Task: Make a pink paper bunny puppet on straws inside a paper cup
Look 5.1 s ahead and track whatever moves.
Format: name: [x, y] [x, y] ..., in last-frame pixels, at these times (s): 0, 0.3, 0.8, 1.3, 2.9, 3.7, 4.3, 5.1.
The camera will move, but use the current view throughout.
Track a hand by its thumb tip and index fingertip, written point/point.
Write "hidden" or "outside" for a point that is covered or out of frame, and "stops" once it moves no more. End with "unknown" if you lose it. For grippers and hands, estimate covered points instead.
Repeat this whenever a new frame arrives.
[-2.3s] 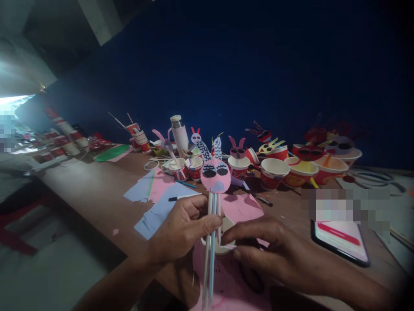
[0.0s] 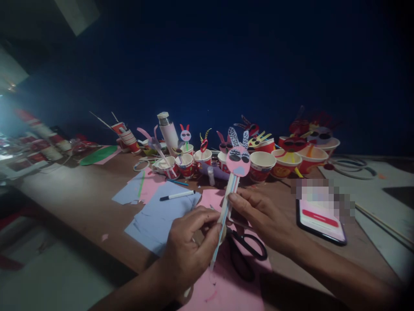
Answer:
pink paper bunny puppet on straws: [232, 188] [225, 192] [233, 193] [239, 185] hidden [230, 204] [219, 207] [228, 223]
red paper cup with white inside: [219, 235] [219, 235] [219, 235] [219, 235] [196, 219] [194, 217] [195, 219] hidden
left hand: [219, 226]/[227, 223] [214, 229]/[232, 228] [214, 228]/[219, 224] [189, 218]/[196, 207] [191, 238]/[197, 200] [191, 235]/[194, 198] [192, 236]/[194, 204] unknown
right hand: [229, 195]/[234, 215] [227, 197]/[234, 220] [224, 219]/[228, 228] [227, 206]/[232, 218] unknown

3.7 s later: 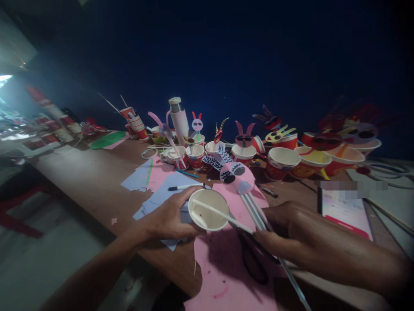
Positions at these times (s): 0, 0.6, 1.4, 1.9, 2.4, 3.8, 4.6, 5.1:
pink paper bunny puppet on straws: [250, 203] [237, 204] [244, 222] [249, 218] [242, 218] [246, 200] [249, 206] [242, 216]
red paper cup with white inside: [208, 213] [208, 214] hidden hidden [220, 216] [218, 212] [215, 212] [219, 213]
right hand: [259, 232]/[279, 251] [245, 225]/[265, 243] [247, 228]/[242, 227] [246, 223]/[243, 228] [253, 227]/[239, 225] [235, 214]/[222, 210] [244, 212]/[235, 220] [251, 219]/[235, 215]

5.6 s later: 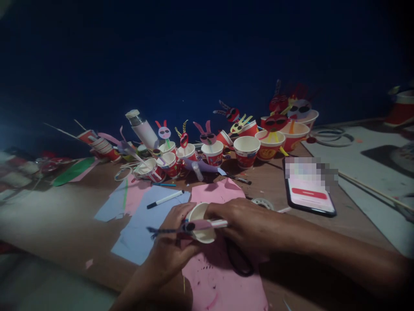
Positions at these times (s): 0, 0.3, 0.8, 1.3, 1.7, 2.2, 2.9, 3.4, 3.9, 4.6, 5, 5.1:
pink paper bunny puppet on straws: [213, 224] [219, 215] [216, 217] [206, 212] [206, 215] [206, 223] [204, 213] [206, 213] [209, 213] [230, 189] [225, 213] [223, 222]
red paper cup with white inside: [201, 225] [198, 227] [204, 230] [197, 227] [196, 224] [199, 231] [199, 229] [200, 229] [202, 229] [180, 231] [172, 231] [166, 231]
left hand: [200, 239]/[196, 213] [199, 240]/[193, 214] [204, 241]/[197, 221] [202, 234]/[193, 220] [199, 233]/[194, 218] [204, 240]/[203, 230] [206, 236]/[201, 220] [206, 235]/[204, 218] [206, 236]/[205, 215] [174, 246]/[173, 211] [162, 250]/[165, 213] [156, 248]/[160, 214]
right hand: [222, 227]/[209, 226] [223, 222]/[216, 224] [215, 222]/[214, 225] [218, 221]/[217, 226] [216, 222]/[210, 217] [212, 227]/[207, 221] [210, 223]/[214, 226] [212, 222]/[214, 229] [213, 221]/[215, 228] [210, 196]/[214, 202] [218, 215]/[210, 187] [220, 217]/[209, 188]

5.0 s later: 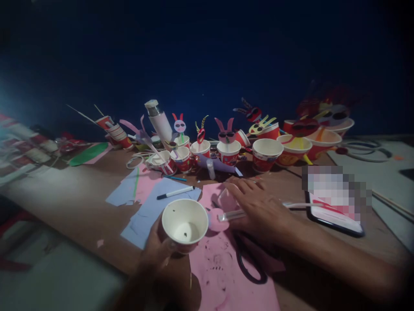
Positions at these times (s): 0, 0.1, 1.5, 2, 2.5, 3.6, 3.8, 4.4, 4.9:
pink paper bunny puppet on straws: [236, 214] [234, 223] [226, 238] stops
red paper cup with white inside: [184, 225] [179, 225] [160, 230] [162, 232] [164, 241] [179, 287] [187, 265] [171, 220] [155, 224]
black-handled scissors: [245, 249] [245, 249] hidden hidden [213, 259] [222, 281] [223, 273] [234, 272] [240, 272]
left hand: [176, 243]/[177, 206] [170, 240]/[172, 206] [146, 242]/[162, 214] [147, 243]/[163, 216] [146, 259]/[162, 220] [170, 291]/[183, 241] [179, 270]/[185, 227] [168, 234]/[167, 205] [144, 233]/[152, 209]

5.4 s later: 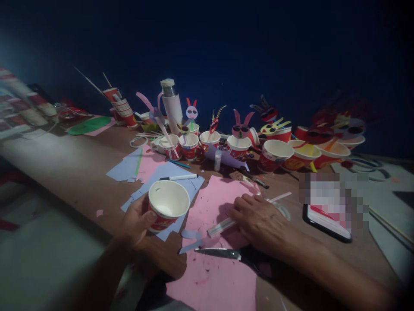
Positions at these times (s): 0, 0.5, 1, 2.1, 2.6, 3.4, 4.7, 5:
pink paper bunny puppet on straws: [223, 226] [276, 168] [315, 143] [307, 168] [347, 163] [285, 175] [234, 163] [250, 153]
red paper cup with white inside: [168, 206] [172, 206] [207, 210] [214, 209] [219, 218] [232, 229] [218, 221] [217, 222]
left hand: [156, 213]/[163, 190] [158, 212]/[166, 193] [193, 212]/[206, 195] [195, 208]/[208, 191] [208, 226]/[214, 197] [224, 236]/[232, 215] [206, 192]/[204, 194] [197, 193]/[200, 195]
right hand: [241, 220]/[230, 215] [269, 181]/[264, 181] [292, 163]/[282, 164] [243, 201]/[241, 202] [257, 213]/[256, 215] [247, 227]/[242, 232] [244, 203]/[246, 217] [242, 199]/[239, 213]

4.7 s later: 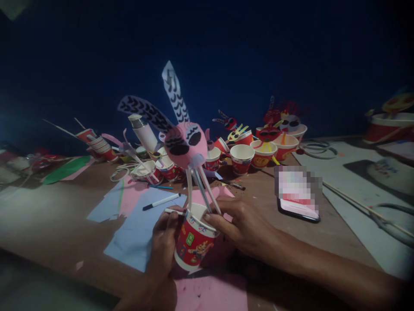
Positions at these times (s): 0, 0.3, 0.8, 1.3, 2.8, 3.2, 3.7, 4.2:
pink paper bunny puppet on straws: [195, 180] [209, 167] [214, 173] [207, 182] [168, 203] [177, 208] [191, 205] [193, 203]
red paper cup with white inside: [195, 238] [194, 241] [197, 238] [202, 244] [177, 265] stops
left hand: [180, 213]/[181, 215] [171, 216]/[176, 217] [178, 215]/[182, 212] [195, 210]/[192, 190] [183, 223]/[189, 234] [183, 223]/[191, 232] [188, 224]/[197, 242] [202, 237]/[202, 226]
right hand: [209, 215]/[216, 228] [210, 212]/[211, 225] [209, 217]/[224, 232] [210, 220]/[219, 231] [208, 224]/[213, 231] [201, 244]/[203, 252] [201, 234]/[203, 242] [202, 229]/[203, 231]

